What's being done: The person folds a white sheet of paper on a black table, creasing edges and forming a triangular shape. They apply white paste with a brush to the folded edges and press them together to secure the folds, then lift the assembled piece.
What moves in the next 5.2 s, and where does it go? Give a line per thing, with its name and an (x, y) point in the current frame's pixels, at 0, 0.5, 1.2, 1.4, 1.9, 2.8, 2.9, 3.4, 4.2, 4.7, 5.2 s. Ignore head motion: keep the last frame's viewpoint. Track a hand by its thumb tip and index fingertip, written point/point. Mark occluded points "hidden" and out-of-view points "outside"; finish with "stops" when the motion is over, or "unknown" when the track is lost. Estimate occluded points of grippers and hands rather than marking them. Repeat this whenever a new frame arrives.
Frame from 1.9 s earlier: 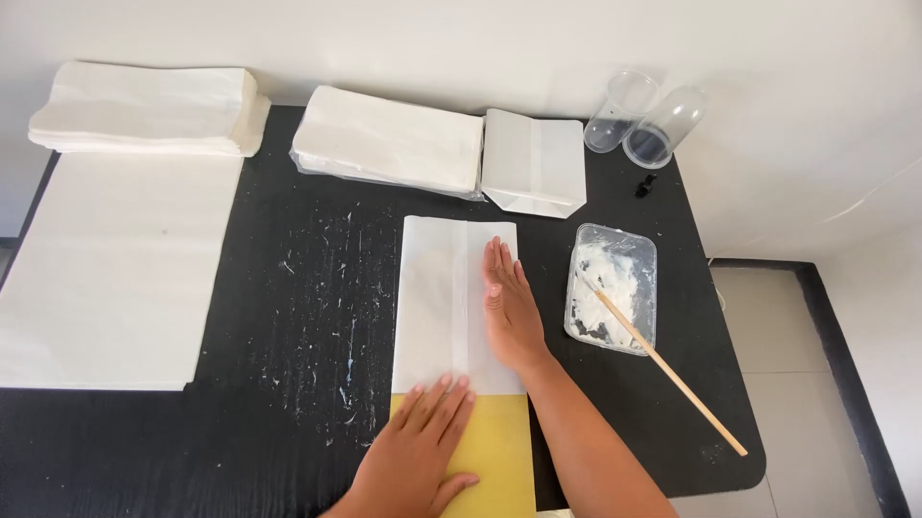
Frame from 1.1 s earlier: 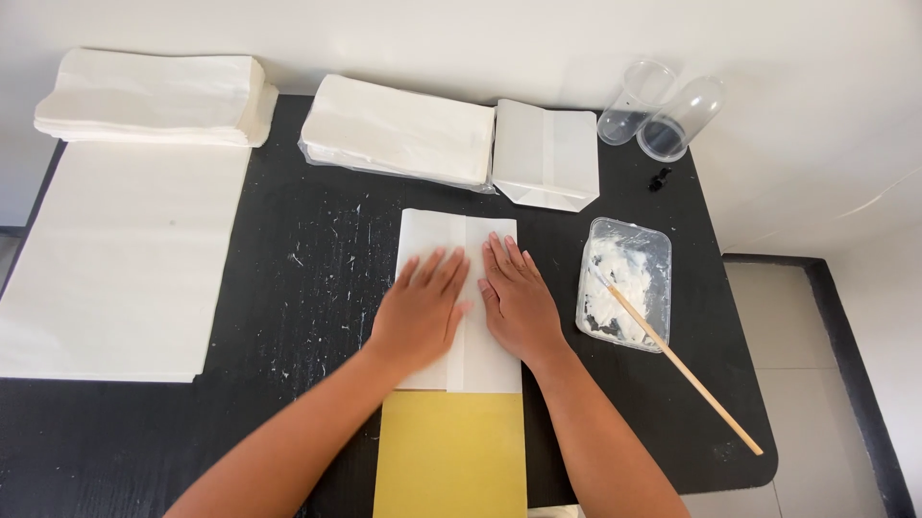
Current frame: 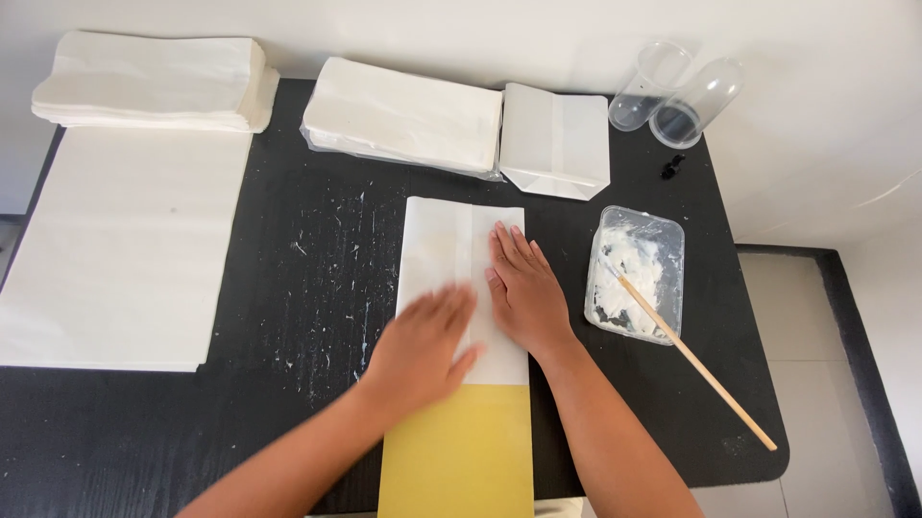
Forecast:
left hand: (478, 349)/(474, 298) (480, 288)/(474, 244) (479, 245)/(475, 211) (480, 274)/(478, 234) (469, 288)/(466, 247) (482, 245)/(477, 211) (485, 233)/(478, 199) (466, 457)/(460, 417) (476, 252)/(472, 215) (458, 372)/(444, 379) (436, 251)/(429, 224)
right hand: (490, 271)/(489, 236) (491, 271)/(488, 236) (492, 268)/(489, 235) (492, 270)/(489, 236) (491, 271)/(488, 237) (491, 261)/(491, 228) (492, 260)/(491, 228) (497, 261)/(492, 226) (484, 255)/(482, 223) (487, 250)/(485, 222) (479, 251)/(486, 232)

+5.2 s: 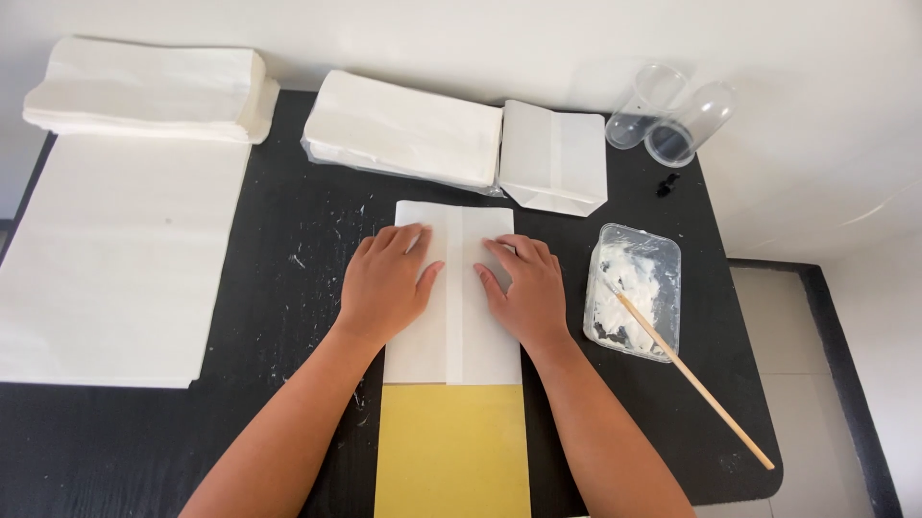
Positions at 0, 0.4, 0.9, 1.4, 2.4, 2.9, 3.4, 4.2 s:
left hand: (436, 267)/(429, 238) (478, 238)/(466, 211) (468, 227)/(460, 201) (424, 260)/(417, 238) (423, 255)/(414, 241) (426, 255)/(414, 240) (426, 260)/(419, 248) (443, 301)/(458, 266)
right hand: (479, 266)/(485, 247) (489, 267)/(480, 248) (492, 266)/(480, 246) (485, 261)/(495, 247) (481, 260)/(496, 244) (481, 259)/(493, 244) (483, 257)/(493, 246) (495, 305)/(468, 276)

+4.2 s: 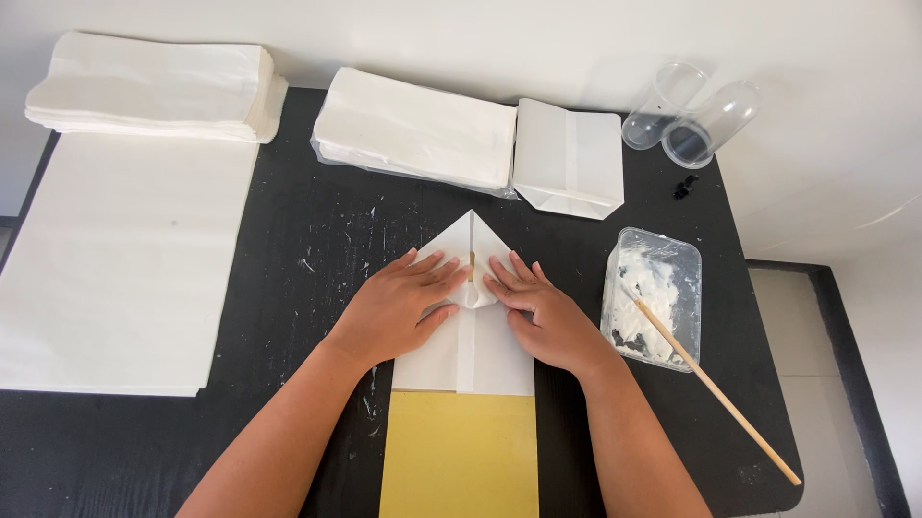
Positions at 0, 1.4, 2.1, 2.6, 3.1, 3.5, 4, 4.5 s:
left hand: (457, 307)/(472, 271) (446, 299)/(464, 299) (494, 362)/(469, 289) (475, 353)/(469, 305) (480, 311)/(490, 248) (490, 337)/(499, 235) (490, 343)/(500, 232) (491, 336)/(497, 248)
right hand: (511, 312)/(482, 281) (509, 320)/(480, 291) (508, 312)/(481, 286) (469, 294)/(475, 250) (458, 315)/(491, 244) (461, 348)/(510, 246) (536, 266)/(542, 230) (497, 280)/(508, 242)

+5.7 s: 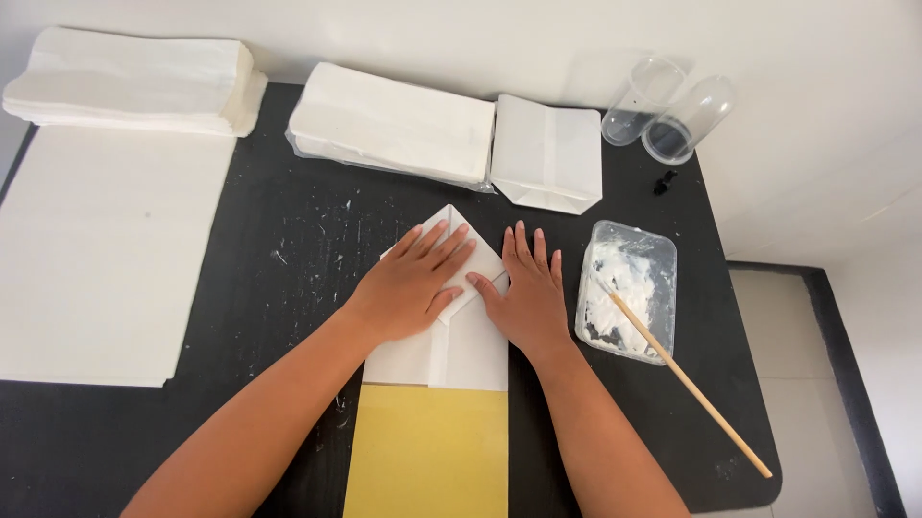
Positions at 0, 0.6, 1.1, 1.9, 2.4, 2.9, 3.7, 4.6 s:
white folded paper bag: (441, 305) (443, 306) (442, 305) (440, 307) (440, 309) (441, 308) (441, 343) (442, 345)
left hand: (461, 292)/(471, 248) (457, 332)/(465, 307) (449, 296)/(438, 242) (416, 303)/(438, 284) (426, 306)/(430, 299) (424, 307)/(434, 285) (438, 321)/(432, 319) (436, 309)/(418, 267)
right hand: (467, 273)/(507, 234) (468, 273)/(507, 236) (466, 271)/(506, 234) (478, 317)/(443, 287) (454, 322)/(445, 301) (449, 318)/(445, 315) (455, 311)/(445, 313) (470, 295)/(498, 278)

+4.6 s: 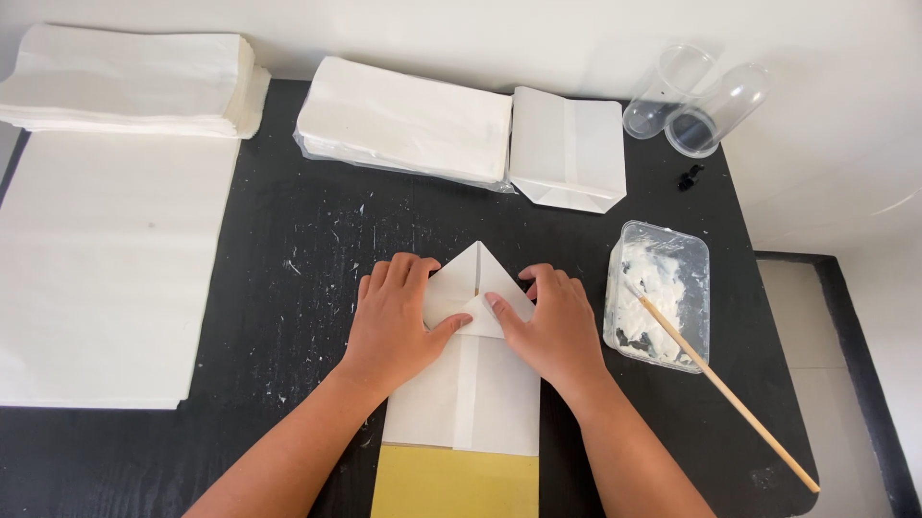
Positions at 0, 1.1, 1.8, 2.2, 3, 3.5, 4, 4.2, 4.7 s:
white folded paper bag: (467, 355) (474, 352) (487, 348) (470, 392) (462, 407) (474, 388) stops
yellow cardboard sheet: (457, 485) (470, 482) (508, 478) (535, 494) (541, 496) (531, 493) stops
left hand: (459, 318)/(439, 274) (468, 322)/(455, 294) (465, 313)/(448, 291) (458, 314)/(450, 303) (444, 307)/(454, 301) (441, 317)/(449, 301) (430, 304)/(447, 288) (444, 319)/(454, 285) (450, 320)/(478, 305)
right hand: (494, 302)/(522, 283) (480, 318)/(518, 241) (473, 314)/(508, 250) (450, 362)/(471, 296) (434, 376)/(449, 304) (452, 358)/(473, 283) (458, 339)/(481, 273) (455, 347)/(476, 277) (448, 346)/(471, 274)

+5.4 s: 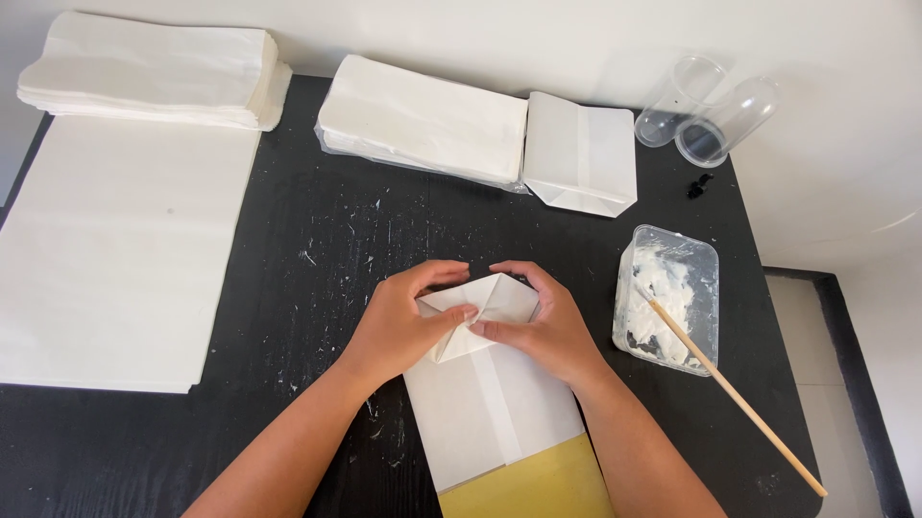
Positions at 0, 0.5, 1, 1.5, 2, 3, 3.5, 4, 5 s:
white folded paper bag: (488, 377) (488, 374) (483, 371) (484, 362) (481, 354) (486, 331) (486, 333) (489, 336) (488, 340)
yellow cardboard sheet: (529, 485) (521, 485) (506, 486) (494, 479) (484, 478) (480, 467) stops
wooden-handled paste brush: (729, 387) (729, 387) (729, 387) (729, 387) (729, 387) (729, 387) (729, 387) (729, 387) (823, 283)
left hand: (472, 312)/(468, 269) (476, 324)/(470, 273) (449, 289)/(463, 299) (476, 312)/(459, 309) (441, 261)/(451, 295) (484, 312)/(463, 246) (475, 327)/(472, 283) stops
right hand: (469, 329)/(490, 267) (476, 308)/(494, 296) (479, 306)/(501, 304) (526, 278)/(515, 290) (494, 288)/(511, 293) (510, 268)/(523, 282) (510, 279)/(525, 250) outside (838, 274)/(788, 283)

